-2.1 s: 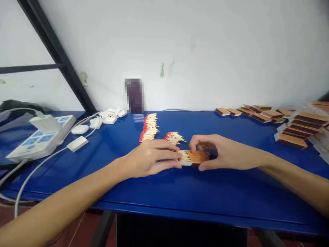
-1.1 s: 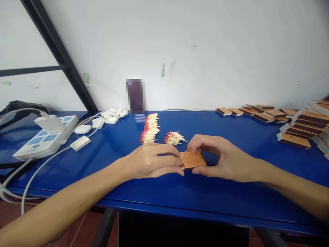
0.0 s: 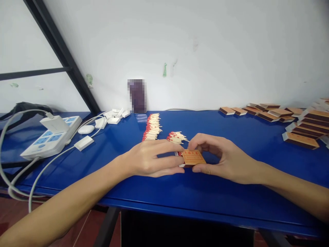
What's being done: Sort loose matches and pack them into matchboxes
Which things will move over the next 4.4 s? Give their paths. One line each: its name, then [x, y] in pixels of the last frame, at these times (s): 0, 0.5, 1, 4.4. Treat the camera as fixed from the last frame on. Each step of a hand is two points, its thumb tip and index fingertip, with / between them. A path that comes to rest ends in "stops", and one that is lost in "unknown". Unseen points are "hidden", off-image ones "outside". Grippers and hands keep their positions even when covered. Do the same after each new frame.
orange matchbox sleeve: [227, 110] [227, 110] [227, 110] [214, 121]
left hand: [183, 171]/[182, 161] [185, 171]/[183, 164] [183, 168]/[187, 156] [124, 124]/[124, 124]
right hand: [193, 169]/[191, 153] [194, 171]/[190, 155] [193, 169]/[189, 153] [224, 129]/[211, 122]

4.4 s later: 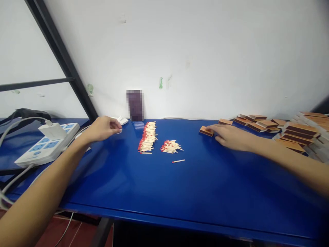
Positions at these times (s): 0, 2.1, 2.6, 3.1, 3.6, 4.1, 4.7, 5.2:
orange matchbox sleeve: [207, 131] [207, 142] stops
white matchbox tray: [118, 126] [196, 196] stops
red-tipped match: [178, 161] hidden [172, 162] stops
left hand: [122, 132]/[122, 132] [184, 162]/[179, 164] [163, 156]/[163, 152] [164, 152]/[164, 151] [165, 155]/[165, 156] [167, 157]/[166, 159] [167, 157]/[171, 160] [163, 148]/[164, 150]

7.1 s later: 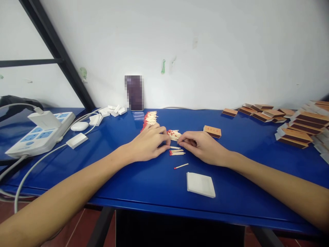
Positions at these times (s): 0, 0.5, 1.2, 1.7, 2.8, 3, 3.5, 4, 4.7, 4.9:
left hand: [170, 146]/[168, 147] [166, 139]/[166, 139] [166, 142]/[167, 141] [169, 146]/[167, 147] [168, 142]/[168, 145] [175, 153]/[171, 147] [179, 168]/[167, 152] [177, 161]/[170, 153] [163, 140]/[163, 139] [164, 141]/[164, 139]
right hand: [182, 143]/[179, 146] [182, 142]/[178, 146] [185, 141]/[186, 142] [182, 142]/[184, 145] [180, 146]/[179, 150] [179, 148]/[181, 153] [180, 159]/[178, 154] [181, 161]/[181, 157] [183, 152]/[181, 154] [184, 145]/[178, 146]

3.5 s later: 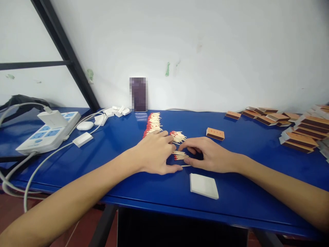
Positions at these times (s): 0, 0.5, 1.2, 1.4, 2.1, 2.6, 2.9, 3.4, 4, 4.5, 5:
left hand: [183, 169]/[171, 153] [181, 162]/[174, 154] [167, 141]/[167, 140] [168, 142]/[168, 140] [174, 148]/[172, 149] [171, 142]/[172, 140] [170, 142]/[171, 141] [172, 142]/[170, 144] [178, 146]/[175, 149] [172, 139]/[171, 138] [173, 139]/[171, 139]
right hand: [184, 160]/[181, 155] [185, 162]/[184, 158] [187, 153]/[184, 155] [188, 146]/[182, 147] [187, 147]/[183, 150] [187, 144]/[179, 145] [186, 143]/[180, 145] [184, 145]/[184, 148] [185, 148]/[185, 148] [186, 141]/[184, 143] [185, 142]/[186, 144]

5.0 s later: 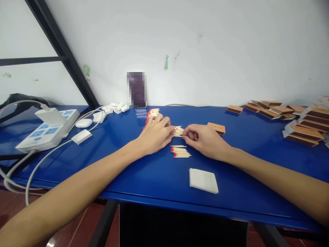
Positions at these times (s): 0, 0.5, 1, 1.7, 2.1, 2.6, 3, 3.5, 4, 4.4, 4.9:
left hand: [173, 134]/[170, 135] [170, 136]/[167, 135] [172, 136]/[171, 135] [170, 137]/[169, 134] [171, 138]/[170, 138] [172, 136]/[172, 135] [170, 136]/[171, 135] [172, 137]/[171, 136] [167, 137]/[171, 142] [166, 134]/[171, 133] [164, 135]/[172, 132]
right hand: [185, 137]/[185, 140] [182, 138]/[180, 139] [185, 139]/[182, 142] [184, 137]/[182, 141] [185, 136]/[182, 140] [186, 136]/[181, 137] [185, 137]/[180, 139] stops

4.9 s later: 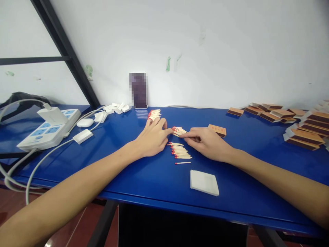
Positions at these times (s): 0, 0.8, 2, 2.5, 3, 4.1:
left hand: [165, 136]/[173, 133] [168, 136]/[175, 134] [172, 139]/[176, 140] [170, 136]/[176, 135] stops
right hand: [187, 138]/[178, 140] [187, 136]/[187, 138] [186, 137]/[187, 140] [186, 140]/[187, 142] stops

